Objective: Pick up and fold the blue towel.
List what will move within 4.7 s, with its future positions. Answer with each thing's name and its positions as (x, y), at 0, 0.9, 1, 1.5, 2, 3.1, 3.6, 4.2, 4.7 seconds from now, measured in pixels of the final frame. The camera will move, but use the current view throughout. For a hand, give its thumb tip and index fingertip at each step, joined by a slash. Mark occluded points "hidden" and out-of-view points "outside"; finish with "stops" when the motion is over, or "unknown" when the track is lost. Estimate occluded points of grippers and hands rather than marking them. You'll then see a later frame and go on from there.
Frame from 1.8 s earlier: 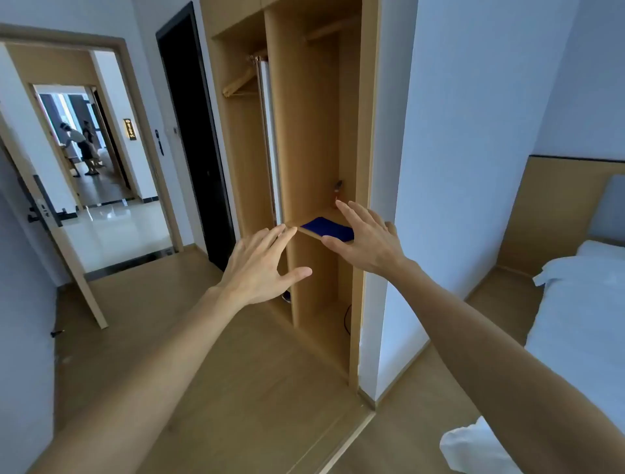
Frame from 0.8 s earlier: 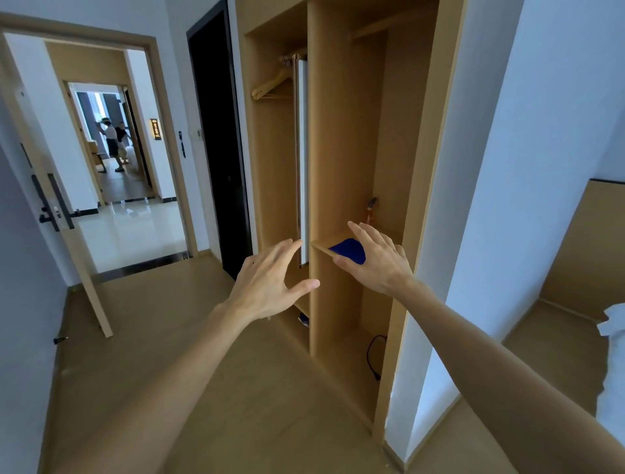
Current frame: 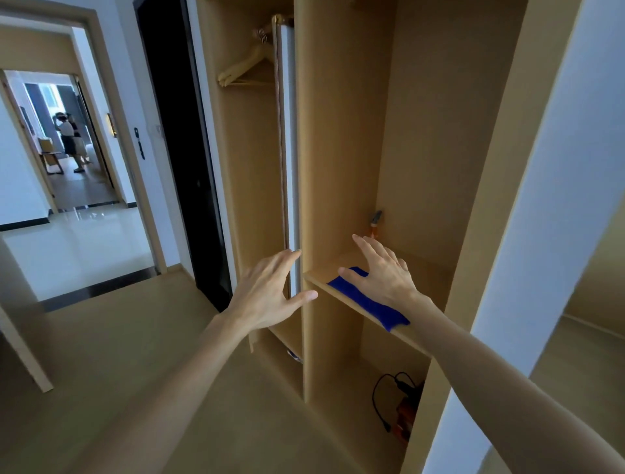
blue towel: (365, 299) (365, 299) (365, 299) (365, 299) (372, 289) (367, 306) (373, 275) (358, 252) (360, 242)
left hand: (317, 289)/(298, 245) (335, 234)/(331, 212) (337, 233)/(337, 211) (365, 242)/(370, 227) (370, 277)/(374, 268) (334, 298)/(350, 291) (364, 259)/(363, 265) (365, 241)/(370, 250) (355, 228)/(364, 234)
right hand: (339, 265)/(356, 232) (351, 227)/(367, 211) (354, 226)/(372, 213) (385, 245)/(406, 235) (377, 283)/(393, 286) (377, 331)/(374, 301) (397, 271)/(400, 275) (362, 244)/(358, 246) (368, 233)/(371, 241)

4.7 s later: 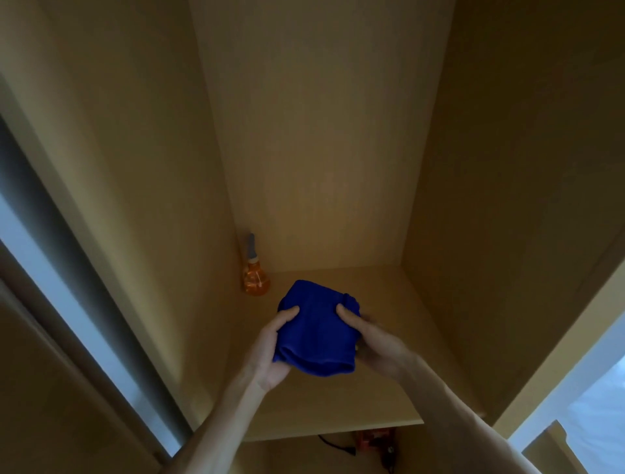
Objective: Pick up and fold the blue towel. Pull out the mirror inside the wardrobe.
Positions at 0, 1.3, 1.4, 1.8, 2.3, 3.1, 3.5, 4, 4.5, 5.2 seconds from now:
blue towel: (317, 328) (221, 435) outside hidden hidden hidden hidden hidden hidden hidden
tall framed mirror: (78, 303) (78, 303) (78, 303) (78, 303) (78, 303) (53, 184) outside outside hidden outside
left hand: (304, 313)/(311, 307) (191, 408)/(173, 298) (122, 437)/(96, 306) unknown
right hand: (332, 309)/(325, 312) (247, 416)/(243, 354) (189, 444)/(191, 388) outside unknown

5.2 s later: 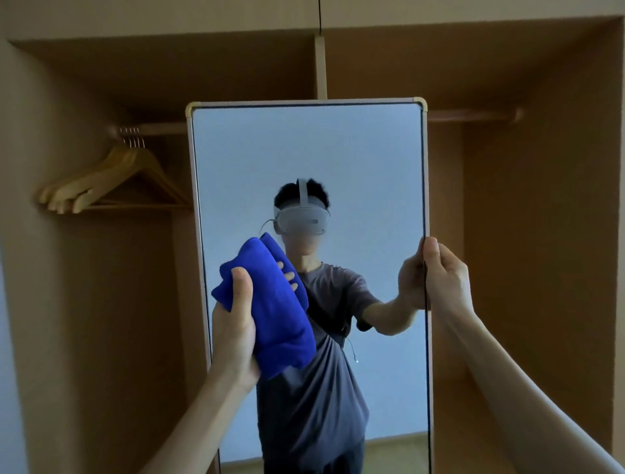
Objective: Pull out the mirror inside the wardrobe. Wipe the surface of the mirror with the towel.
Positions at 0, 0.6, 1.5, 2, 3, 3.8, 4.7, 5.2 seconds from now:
blue towel: (270, 309) (316, 269) (399, 128) (304, 168) (380, 140) (294, 179) (255, 137) (214, 216)
tall framed mirror: (315, 288) (316, 267) (319, 259) (314, 256) (315, 249) (315, 254) (321, 244) (322, 247)
left hand: (248, 262)/(280, 266) (286, 217)/(313, 240) (207, 165)/(206, 165) (211, 169)/(225, 185) (220, 174)/(232, 182) (197, 182)/(228, 200) (202, 183)/(217, 189) (216, 229)/(233, 221)
right hand: (430, 240)/(414, 252) (334, 244)/(301, 246) (406, 130)/(426, 91) (306, 191)/(307, 158) (392, 145)/(400, 114) (306, 185)/(303, 163) (267, 140)/(255, 96) (231, 209)/(207, 185)

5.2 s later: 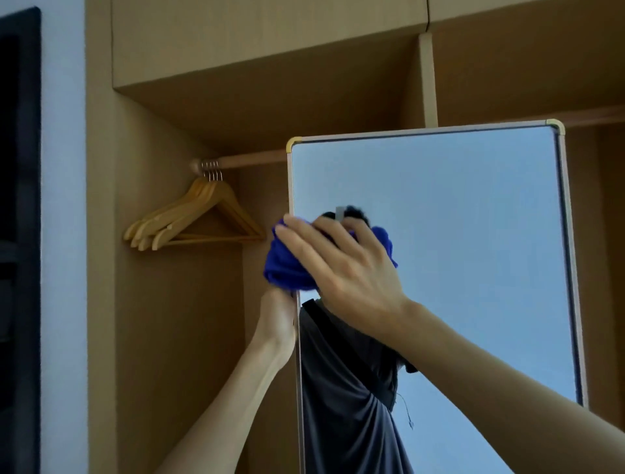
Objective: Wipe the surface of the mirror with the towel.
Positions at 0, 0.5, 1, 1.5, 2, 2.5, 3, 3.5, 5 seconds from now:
blue towel: (298, 258) (329, 195) (344, 277) (360, 340) (469, 223) (468, 325) (508, 305) (537, 258) (449, 277)
tall framed mirror: (435, 298) (436, 306) (435, 323) (429, 329) (424, 331) (421, 329) (414, 323) (411, 323) (412, 342)
left hand: (296, 271)/(317, 262) (284, 293)/(294, 292) (289, 291)/(319, 309) (301, 285)/(319, 321) (296, 289)/(317, 313) (294, 289)/(322, 319) (294, 287)/(321, 325) (303, 292)/(323, 330) (297, 341)/(312, 376)
right hand: (320, 249)/(290, 219) (332, 207)/(339, 158) (363, 280)/(345, 242) (366, 339)/(353, 312) (472, 229)/(492, 187) (472, 334)/(474, 295) (523, 318)/(534, 276) (554, 270)/(565, 219) (449, 292)/(467, 249)

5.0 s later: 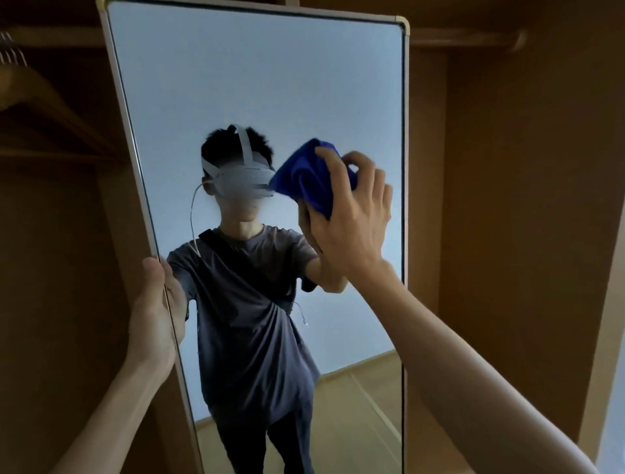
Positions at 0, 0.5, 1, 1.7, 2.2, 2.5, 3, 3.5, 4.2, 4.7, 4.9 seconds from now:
blue towel: (311, 179) (247, 317) (197, 308) (179, 296) (209, 332) (201, 386) (273, 279) (293, 397) (333, 396) (373, 314) (374, 385)
tall framed mirror: (278, 244) (282, 246) (289, 243) (300, 242) (298, 267) (297, 272) (293, 265) (288, 260) (285, 275) (279, 273) (276, 267)
left hand: (148, 256)/(175, 291) (159, 257)/(184, 280) (143, 275)/(203, 275) (137, 297)/(185, 288) (155, 315)/(206, 309) (146, 319)/(197, 320) (181, 318)/(199, 333) (162, 317)/(182, 310) (171, 332)/(181, 324) (173, 330)/(185, 327) (173, 331)/(184, 330)
right hand: (311, 194)/(325, 149) (256, 309)/(230, 297) (206, 305)/(181, 285) (195, 287)/(172, 269) (226, 325)/(200, 302) (209, 379)/(191, 357) (303, 282)/(283, 245) (296, 391)/(274, 376) (343, 390)/(318, 376) (389, 326)/(381, 294) (392, 392)/(365, 367)

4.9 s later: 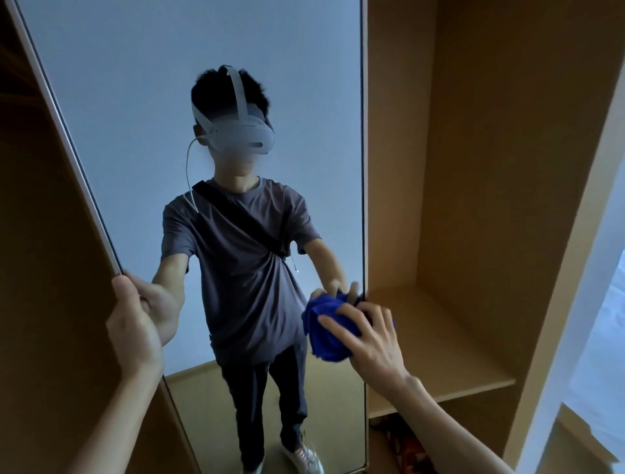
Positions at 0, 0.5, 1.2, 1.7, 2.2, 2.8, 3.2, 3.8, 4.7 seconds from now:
blue towel: (334, 327) (336, 205) (309, 310) (327, 315) (326, 403) (255, 381) (251, 334) (222, 447) (212, 449)
tall framed mirror: (234, 215) (234, 214) (236, 236) (248, 288) (256, 317) (258, 309) (260, 335) (278, 378) (286, 408)
left hand: (120, 277)/(141, 278) (119, 279)/(137, 280) (124, 289)/(158, 298) (145, 326)/(166, 333) (155, 367)/(175, 364) (149, 364)/(176, 372) (153, 375)/(176, 387) (165, 418)/(199, 383) (180, 463)/(214, 443)
right hand: (352, 333)/(325, 311) (358, 220)/(347, 183) (329, 329)/(319, 293) (350, 336)/(341, 297) (339, 419)/(327, 391) (256, 397)/(258, 362) (260, 348)/(254, 315) (229, 450)/(208, 435) (220, 451)/(203, 438)

